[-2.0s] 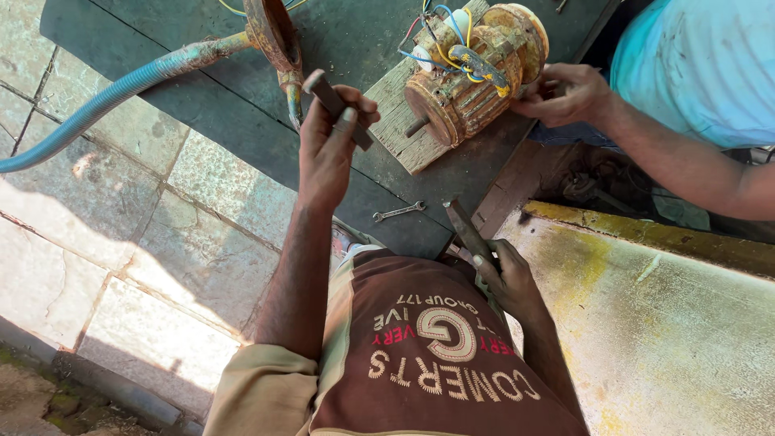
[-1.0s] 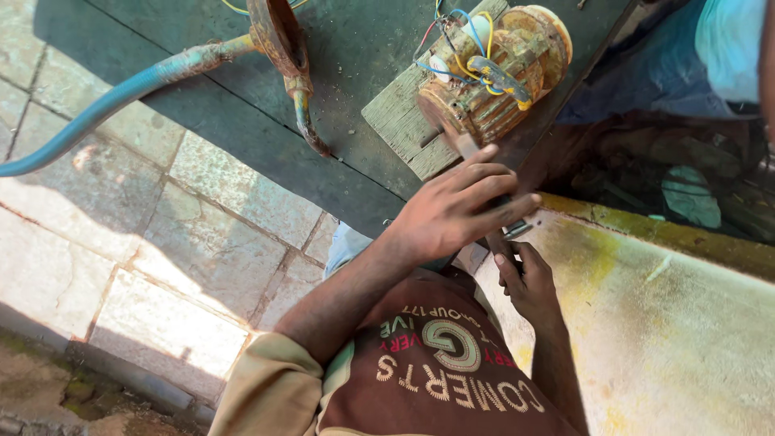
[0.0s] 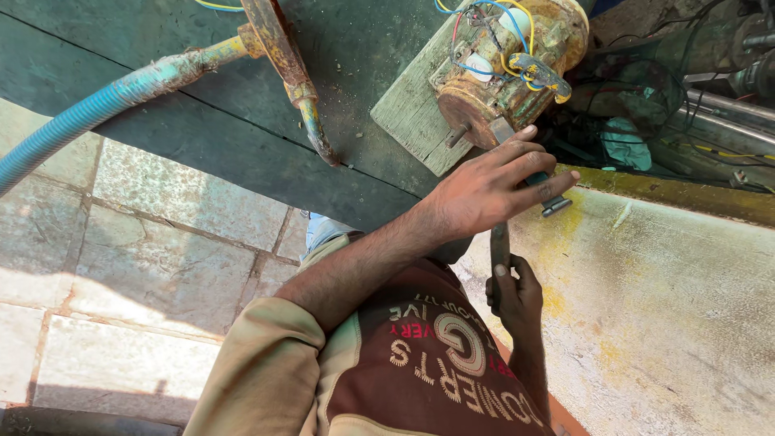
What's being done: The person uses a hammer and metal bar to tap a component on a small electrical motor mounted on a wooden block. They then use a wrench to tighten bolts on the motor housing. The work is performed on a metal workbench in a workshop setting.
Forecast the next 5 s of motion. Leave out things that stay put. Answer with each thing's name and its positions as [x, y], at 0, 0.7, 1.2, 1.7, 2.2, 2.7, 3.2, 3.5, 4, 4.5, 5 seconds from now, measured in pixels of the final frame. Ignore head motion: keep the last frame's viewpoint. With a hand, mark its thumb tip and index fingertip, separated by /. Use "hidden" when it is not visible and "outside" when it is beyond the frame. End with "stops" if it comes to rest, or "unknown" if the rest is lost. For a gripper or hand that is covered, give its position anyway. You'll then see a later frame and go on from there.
flat metal chisel bar: [528, 166] [525, 162] [521, 166] [522, 167] [520, 168] [526, 163] [512, 185] [514, 178] [512, 176] [499, 164] [517, 194]
thick round metal striking rod: [500, 254] [600, 276] [585, 269] [579, 258] [574, 258] [669, 359] [543, 250] [532, 257] [543, 263] [557, 250] [562, 273]
left hand: [538, 196]/[582, 173] [531, 184]/[552, 154] [524, 184]/[546, 158] [529, 199]/[555, 168] [528, 197]/[552, 167] [529, 192]/[555, 160] [514, 216]/[543, 191] [519, 212]/[546, 188] [520, 205]/[542, 177] [520, 197]/[536, 175] [523, 223]/[549, 203]
right hand: [501, 267]/[497, 262] [553, 291]/[582, 284] [536, 270]/[545, 279] [533, 262]/[548, 261] [529, 263]/[544, 261] [614, 273]/[608, 283] [499, 255]/[516, 253] [498, 264]/[512, 259] [506, 273]/[519, 271] [538, 282]/[554, 266] [522, 280]/[535, 283]

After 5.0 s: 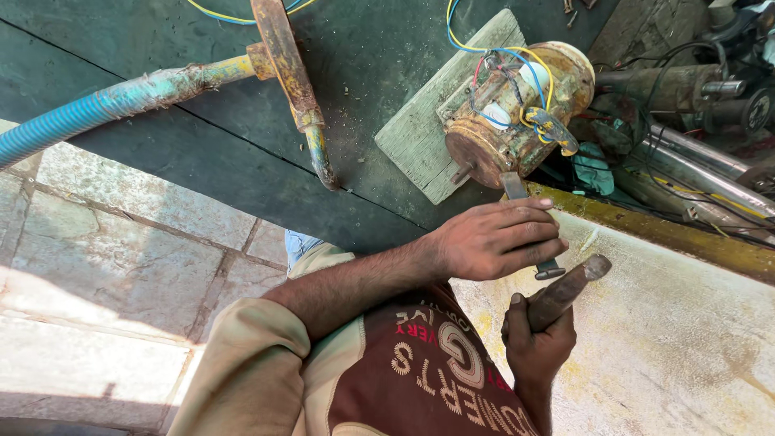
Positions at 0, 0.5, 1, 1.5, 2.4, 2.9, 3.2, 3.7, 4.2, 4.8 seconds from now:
flat metal chisel bar: [530, 225] [542, 216] [534, 214] [539, 208] [519, 212] [532, 218] stops
thick round metal striking rod: [558, 297] [560, 294] [525, 265] [517, 264] [492, 266] [491, 257] [487, 256] [522, 287] [517, 283] [551, 370]
left hand: [533, 255]/[563, 240] [540, 247]/[578, 231] [535, 237]/[571, 226] [535, 238]/[572, 223] [519, 232]/[552, 224] [532, 240]/[564, 232] [536, 242]/[566, 233] [536, 242]/[563, 238] [529, 244]/[562, 238] [530, 240]/[563, 235]
right hand: [519, 299]/[531, 304] [520, 290]/[534, 300] [490, 250]/[499, 260] [487, 257]/[494, 266] [471, 249]/[480, 254] [470, 252]/[472, 256] [466, 251]/[471, 253] [498, 258]/[495, 282] [492, 262]/[502, 266] [528, 313]/[527, 311]

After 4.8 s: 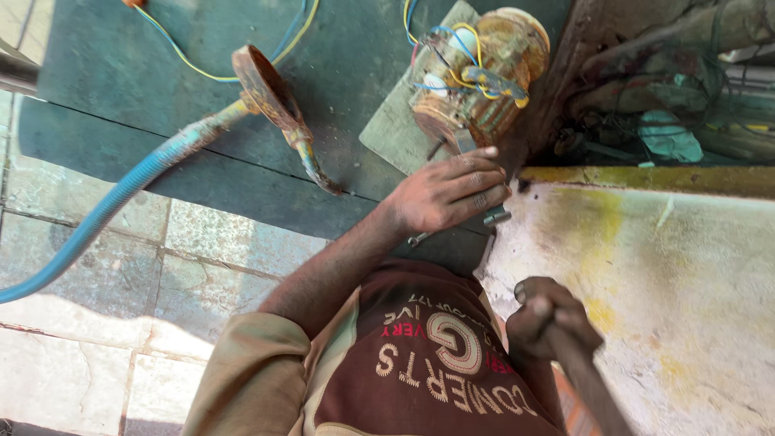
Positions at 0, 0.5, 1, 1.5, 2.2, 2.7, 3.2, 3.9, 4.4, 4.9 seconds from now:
flat metal chisel bar: [481, 177] [478, 191] [479, 178] [482, 173] [480, 171] [482, 166] [483, 166] [480, 174] [486, 157] [487, 160]
thick round metal striking rod: [579, 369] [511, 266] [515, 267] [526, 270] [497, 258] [509, 261] [512, 260] [508, 242] [526, 251] [526, 254]
left hand: [489, 202]/[510, 186] [484, 218]/[503, 204] [482, 208]/[503, 190] [486, 200]/[504, 180] [482, 199]/[503, 183] [483, 199]/[505, 178] [486, 198]/[503, 178] [480, 194]/[502, 175] [483, 191]/[504, 169] [487, 189]/[505, 168]
right hand: [537, 299]/[541, 300] [493, 259]/[504, 261] [492, 256]/[500, 263] [506, 259]/[512, 282] [481, 255]/[500, 243] [492, 252]/[503, 254] [492, 252]/[505, 257] [499, 237]/[514, 244] [501, 250]/[513, 255] [501, 252]/[510, 260]

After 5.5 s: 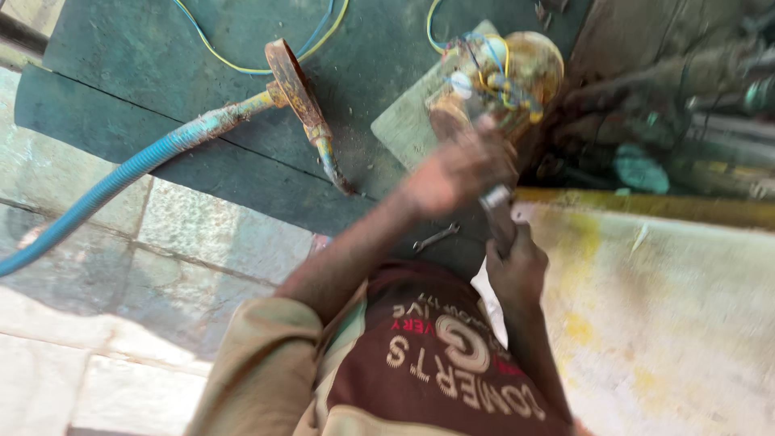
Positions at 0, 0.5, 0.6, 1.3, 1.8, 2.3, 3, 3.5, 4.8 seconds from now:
flat metal chisel bar: [475, 157] [465, 183] [471, 182] [397, 159] [380, 162] stops
thick round metal striking rod: [501, 228] [504, 254] [504, 253] [497, 242] [496, 201] [500, 192] [487, 188] [503, 202] [462, 225]
left hand: [486, 196]/[503, 176] [470, 214]/[492, 195] [473, 213]/[496, 195] [408, 158]/[408, 135] [378, 166]/[365, 129] [404, 191]/[405, 174] [426, 249]/[420, 247] [416, 248]/[410, 251] [437, 233]/[436, 216]
right hand: [487, 249]/[506, 236] [483, 257]/[496, 264] [483, 258]/[496, 265] [481, 256]/[499, 249] [479, 215]/[501, 195] [478, 219]/[504, 197] [489, 192]/[506, 179] [482, 210]/[515, 195] [445, 235]/[446, 222]

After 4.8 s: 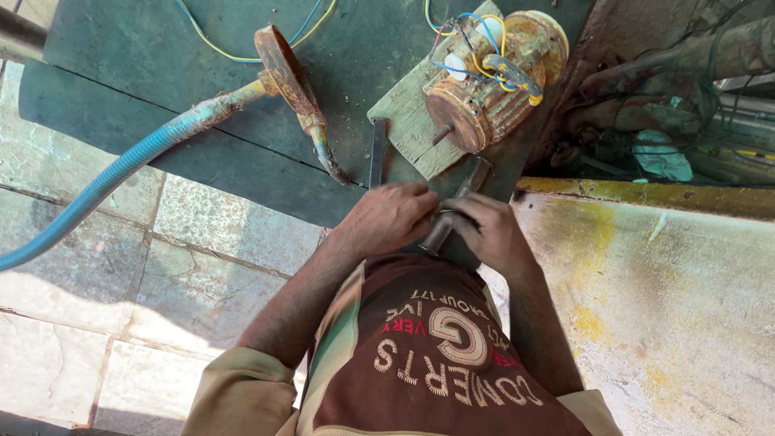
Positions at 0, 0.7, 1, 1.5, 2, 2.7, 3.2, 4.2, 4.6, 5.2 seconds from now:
thick round metal striking rod: [457, 206] [441, 203] stops
small silver wrench: [441, 212] [496, 130] [490, 121] [460, 139] [433, 155] [484, 157] [494, 126] [455, 106] [525, 154] [498, 200]
left hand: [435, 216]/[435, 197] [396, 163]/[392, 145] [372, 157]/[366, 151] [407, 177]/[401, 172] [410, 144]/[417, 153] [397, 159]/[399, 163] [381, 169]/[387, 170] [397, 145]/[395, 128] [426, 151]/[409, 145] [410, 133]/[402, 151]
right hand: [444, 217]/[445, 204] [500, 135]/[505, 128] [496, 120]/[503, 114] [476, 82]/[484, 72] [447, 171]/[445, 156] [490, 170]/[476, 165] [494, 136]/[495, 130] [455, 102]/[463, 95] [521, 146]/[526, 145] [498, 200]/[496, 194]

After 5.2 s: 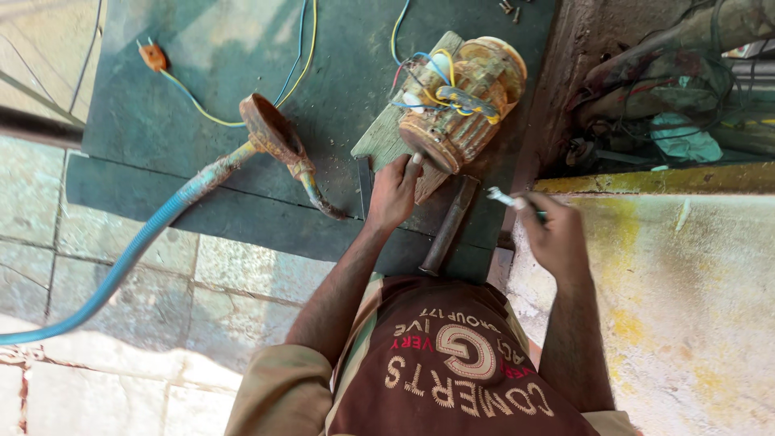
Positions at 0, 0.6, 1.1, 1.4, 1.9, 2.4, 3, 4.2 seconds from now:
small silver wrench: [516, 205] [509, 216] [505, 176] [475, 196] [511, 133] [501, 135] hidden [504, 137]
left hand: [419, 156]/[416, 173] [417, 159]/[410, 168] [411, 143]/[409, 154] [415, 142]/[409, 154] [417, 138]/[413, 154] [419, 136]/[412, 156] [417, 137]/[414, 153] [424, 138]/[417, 155]
right hand: [516, 205]/[515, 199] [513, 225]/[507, 214] [514, 176]/[503, 177] [481, 194]/[475, 191] [516, 139]/[517, 133] [504, 147]/[505, 129] [493, 138]/[490, 128] [505, 130]/[491, 130]

